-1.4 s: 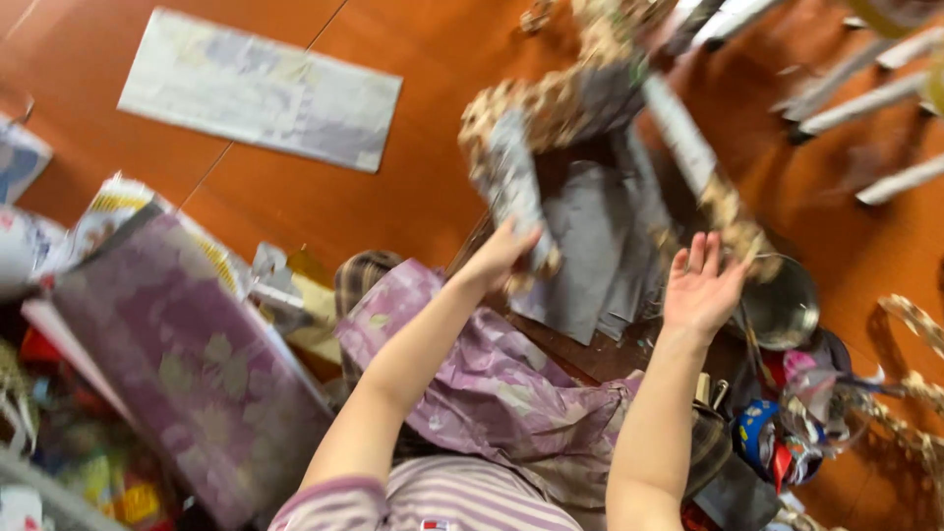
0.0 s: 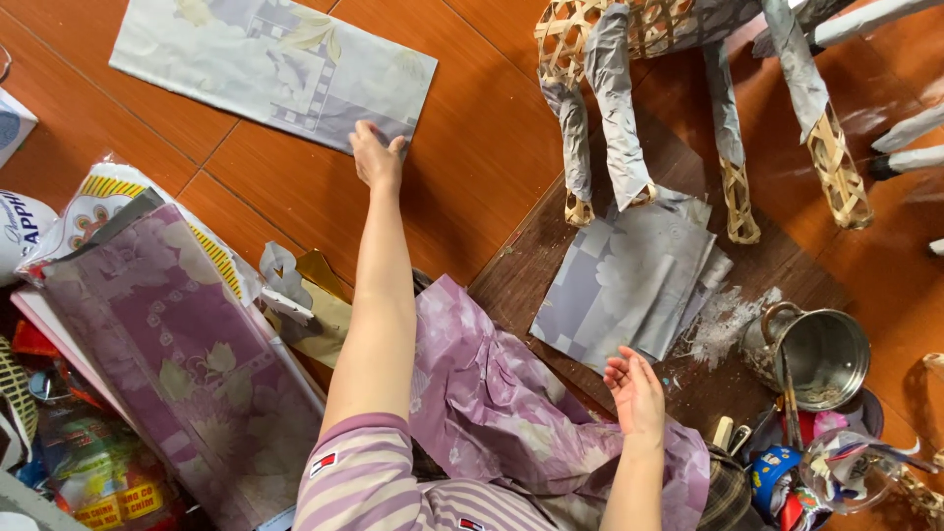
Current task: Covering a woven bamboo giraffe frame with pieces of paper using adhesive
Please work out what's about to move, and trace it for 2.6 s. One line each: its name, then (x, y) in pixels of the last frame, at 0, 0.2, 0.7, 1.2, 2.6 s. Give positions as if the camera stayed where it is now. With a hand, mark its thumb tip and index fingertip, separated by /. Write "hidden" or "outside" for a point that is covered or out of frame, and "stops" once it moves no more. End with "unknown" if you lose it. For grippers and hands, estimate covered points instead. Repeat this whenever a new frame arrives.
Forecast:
long grey floral paper sheet: (274, 62) (274, 61) (290, 63) (338, 87) (596, 295)
left hand: (399, 139)/(375, 128) (394, 135)/(370, 111) (410, 152)/(397, 148) (429, 171)/(421, 180) (497, 246)/(476, 216)
right hand: (635, 358)/(622, 347) (631, 357)/(619, 346) (622, 357)/(611, 346) (623, 356)/(614, 346) (788, 389)/(785, 390)

